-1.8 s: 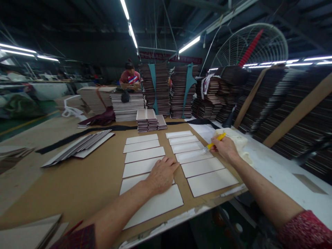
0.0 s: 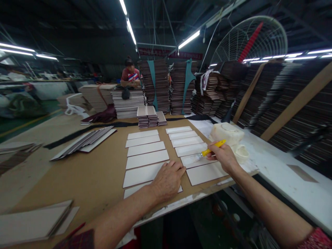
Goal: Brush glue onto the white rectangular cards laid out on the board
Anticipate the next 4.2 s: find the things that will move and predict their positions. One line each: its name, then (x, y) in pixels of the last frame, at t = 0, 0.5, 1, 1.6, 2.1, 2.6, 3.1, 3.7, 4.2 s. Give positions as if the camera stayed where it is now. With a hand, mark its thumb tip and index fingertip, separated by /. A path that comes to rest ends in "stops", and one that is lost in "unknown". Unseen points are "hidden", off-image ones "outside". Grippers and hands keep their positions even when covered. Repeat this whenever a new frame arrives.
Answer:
yellow-handled glue brush: (209, 150) (222, 148) (237, 146) (214, 167) (224, 164) (248, 160) (231, 147) (146, 126) (141, 129)
left hand: (180, 177)/(186, 172) (179, 178)/(185, 172) (178, 176)/(186, 168) (184, 194)/(193, 186) (184, 193)/(193, 187) (182, 193)/(193, 187) (167, 177)/(175, 170) (123, 146)/(130, 142) (123, 146)/(130, 143)

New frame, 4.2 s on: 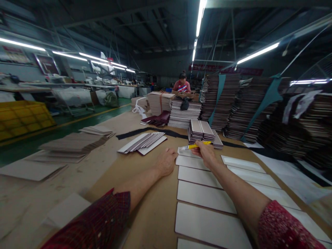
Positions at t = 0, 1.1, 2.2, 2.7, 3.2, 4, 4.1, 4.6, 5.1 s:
yellow-handled glue brush: (195, 146) (222, 150) (195, 156) (212, 158) (229, 160) (207, 168) (206, 169) (216, 171) (237, 174)
left hand: (173, 159)/(179, 157) (172, 159)/(178, 158) (172, 161)/(177, 165) (171, 161)/(177, 165) (172, 161)/(176, 165) (170, 187)/(182, 185) stops
right hand: (195, 140)/(194, 141) (220, 143)/(221, 145) (195, 149)/(195, 151) unknown

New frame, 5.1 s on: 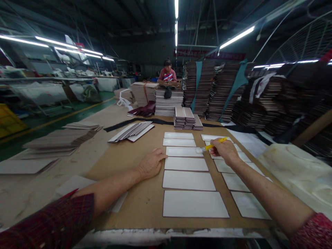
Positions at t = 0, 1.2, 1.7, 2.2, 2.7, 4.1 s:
yellow-handled glue brush: (211, 146) (185, 158) (206, 158) (224, 158) (199, 172) (218, 175)
left hand: (158, 163)/(168, 159) (153, 176)/(167, 172) (154, 177)/(167, 173) (155, 176)/(167, 172) (155, 201)/(169, 196) (153, 207)/(168, 198)
right hand: (210, 140)/(209, 143) (185, 152)/(184, 155) (205, 151)/(204, 155) (222, 152)/(222, 155) (201, 167)/(199, 167) (218, 171)/(215, 171)

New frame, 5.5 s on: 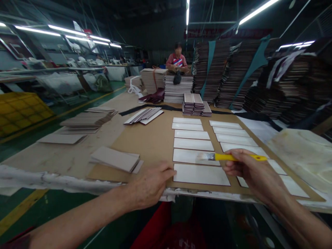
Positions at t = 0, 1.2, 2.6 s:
yellow-handled glue brush: (229, 157) (240, 176) (217, 176)
left hand: (164, 182)/(177, 176) (166, 188)/(177, 183) (166, 188)/(177, 182)
right hand: (229, 152)/(228, 153) (238, 169)/(235, 172) (218, 169)/(214, 172)

